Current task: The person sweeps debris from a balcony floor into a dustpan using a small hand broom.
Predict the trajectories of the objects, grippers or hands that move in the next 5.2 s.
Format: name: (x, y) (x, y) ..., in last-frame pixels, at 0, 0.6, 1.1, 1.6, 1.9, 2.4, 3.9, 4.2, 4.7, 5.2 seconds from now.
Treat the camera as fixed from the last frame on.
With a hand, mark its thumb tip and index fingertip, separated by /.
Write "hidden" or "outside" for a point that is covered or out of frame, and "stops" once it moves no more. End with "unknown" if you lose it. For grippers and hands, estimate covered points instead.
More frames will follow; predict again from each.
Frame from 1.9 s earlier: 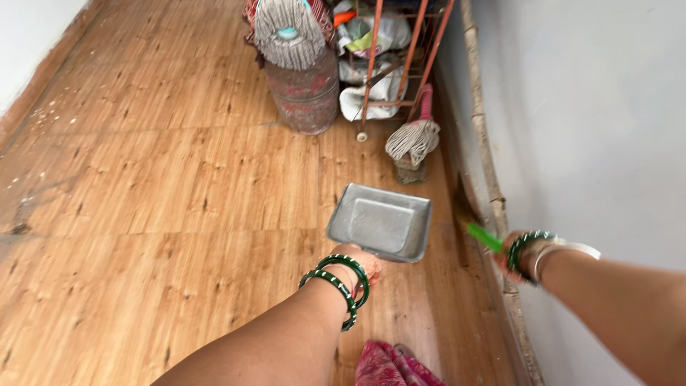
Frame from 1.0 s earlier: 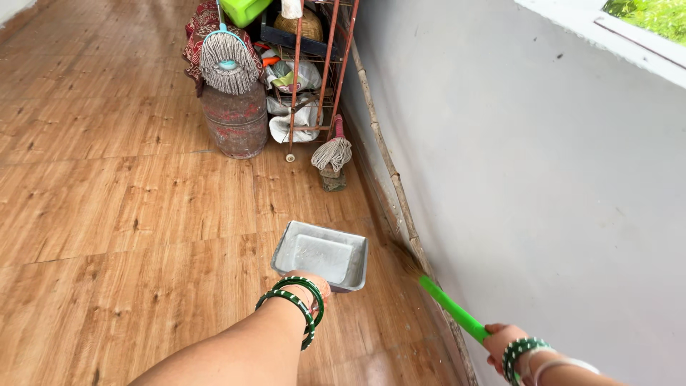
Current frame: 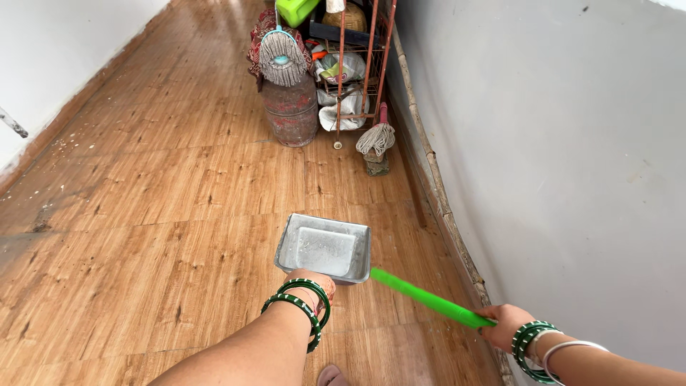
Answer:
metal dustpan: (324, 249) (302, 211) (339, 186) (335, 193) (324, 205) (242, 302) (198, 214) (170, 208) (99, 186) (62, 221)
green-handled grass broom: (402, 286) (397, 249) (440, 175) (418, 191) (389, 223) (395, 242) (289, 160) (308, 144) (173, 147) (170, 154)
left hand: (331, 294)/(330, 292) (313, 247)/(314, 244) (343, 220)/(340, 218) (343, 226)/(338, 226) (335, 247)/(332, 246) (265, 357)/(263, 355) (229, 249)/(227, 254) (201, 238)/(199, 243) (142, 212)/(141, 216) (108, 233)/(109, 236)
right hand: (482, 330)/(477, 316) (473, 271)/(467, 263) (480, 198)/(478, 194) (452, 200)/(453, 202) (451, 221)/(442, 219) (436, 243)/(437, 245) (327, 156)/(331, 161) (312, 134)/(316, 137) (220, 127)/(227, 131) (181, 141)/(189, 138)

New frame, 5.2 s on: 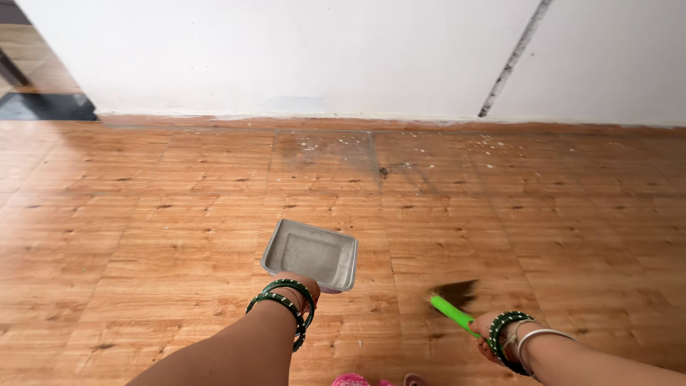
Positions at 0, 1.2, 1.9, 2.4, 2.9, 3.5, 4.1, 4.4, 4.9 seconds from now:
metal dustpan: (311, 255) (249, 350) outside (167, 343) (230, 238) (304, 162) (331, 131) (349, 128) (362, 107)
green-handled grass broom: (448, 306) (358, 347) (317, 284) (296, 316) (362, 239) (424, 216) (467, 177) (421, 161) (447, 120)
left hand: (302, 305)/(300, 306) outside outside outside (234, 297)/(232, 299) (290, 210)/(288, 210) (318, 163)/(315, 164) (342, 150)/(338, 152) (354, 133)/(349, 135)
right hand: (475, 316)/(482, 329) (444, 304)/(432, 295) (376, 295)/(377, 285) (362, 288)/(354, 281) (441, 264)/(439, 250) (438, 238)/(447, 249) (480, 207)/(486, 213) (460, 185)/(466, 190) (478, 146)/(482, 152)

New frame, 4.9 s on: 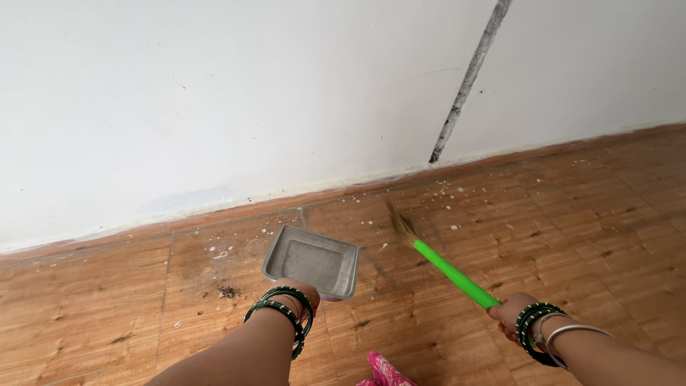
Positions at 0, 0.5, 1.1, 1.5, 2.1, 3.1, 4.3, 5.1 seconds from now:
metal dustpan: (312, 263) (315, 247) (287, 259) (212, 296) (123, 330) (155, 351) outside outside
green-handled grass broom: (437, 261) (402, 257) (418, 218) (291, 249) (290, 292) (278, 361) outside outside
left hand: (302, 313)/(297, 315) (317, 292)/(312, 301) (297, 306)/(295, 310) (232, 347)/(229, 358) (149, 379)/outside outside outside outside
right hand: (489, 313)/(495, 320) (476, 294)/(477, 295) (458, 233)/(469, 234) (365, 256)/(364, 251) (338, 314)/(350, 313) outside outside outside

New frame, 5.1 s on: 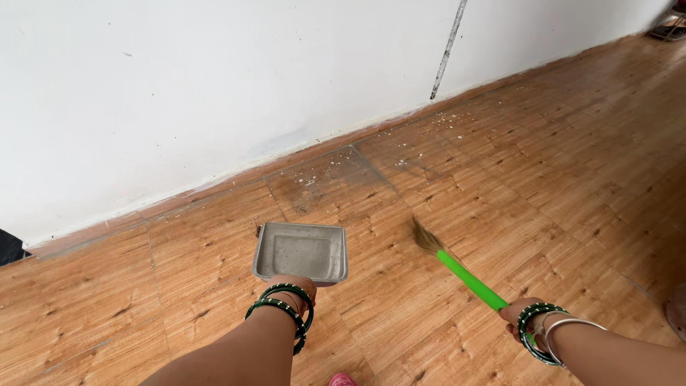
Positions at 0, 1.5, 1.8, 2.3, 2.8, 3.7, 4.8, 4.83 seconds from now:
metal dustpan: (301, 253) outside outside (313, 316) (318, 254) (263, 191) (275, 194) (276, 194)
green-handled grass broom: (456, 267) outside outside outside (371, 296) (337, 224) (318, 201) (318, 201)
left hand: (303, 304)/(296, 305) outside outside (307, 364)/(307, 365) (317, 295)/(314, 293) (267, 218)/(268, 224) (291, 218)/(282, 219) (291, 219)/(282, 220)
right hand: (498, 308)/(501, 316) outside outside outside (416, 312)/(421, 314) (392, 238)/(399, 239) (336, 206)/(345, 207) (336, 206)/(345, 207)

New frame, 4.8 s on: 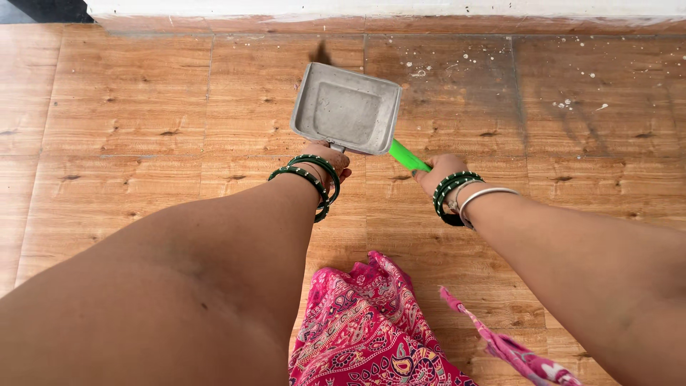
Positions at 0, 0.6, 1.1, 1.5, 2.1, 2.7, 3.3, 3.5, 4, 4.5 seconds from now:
metal dustpan: (346, 108) (315, 86) outside outside (166, 136) (129, 135) (51, 135) (46, 151) (1, 166) outside
green-handled grass broom: (398, 150) (429, 179) (413, 149) (392, 108) (329, 154) (312, 167) (228, 183) (322, 227) (204, 217) (249, 291)
left hand: (346, 159)/(338, 148) (330, 141)/(324, 139) (309, 52)/(294, 50) (323, 69)/(299, 51) (181, 167)/(190, 172) (135, 179)/(146, 178) (52, 197)/(72, 174) (45, 212)/(57, 186) outside/(26, 212) outside
right hand: (416, 175)/(429, 179) (449, 257)/(455, 270) (317, 185)/(325, 200) (384, 145)/(390, 159) (341, 193)/(348, 193) (334, 223)/(337, 227) (270, 261)/(283, 255) (333, 291)/(334, 295) (227, 280)/(235, 286) (244, 336)/(240, 346)

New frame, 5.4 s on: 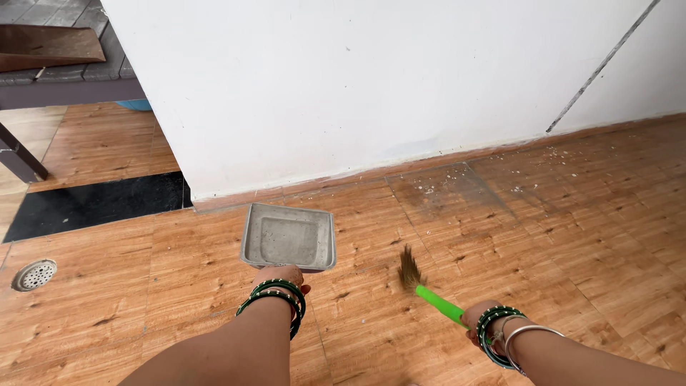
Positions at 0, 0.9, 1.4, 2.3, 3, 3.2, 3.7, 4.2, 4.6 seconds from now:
metal dustpan: (288, 237) (357, 176) (369, 147) (292, 196) (253, 256) (250, 253) (252, 256) (217, 284) (231, 294)
green-handled grass broom: (427, 295) (427, 238) (485, 188) (345, 184) (288, 192) (289, 183) (280, 220) (319, 231) (302, 243)
left hand: (290, 272)/(287, 270) (358, 198)/(356, 203) (370, 169)/(367, 174) (313, 218)/(303, 220) (282, 267)/(276, 275) (286, 263)/(277, 268) (282, 266)/(276, 270) (247, 302)/(237, 305) (254, 311)/(254, 315)
right hand: (462, 314)/(463, 324) (483, 262)/(482, 266) (507, 194)/(509, 203) (363, 183)/(367, 184) (340, 182)/(336, 180) (313, 179)/(316, 176) (327, 192)/(322, 192) (356, 226)/(364, 223) (364, 235)/(363, 234)

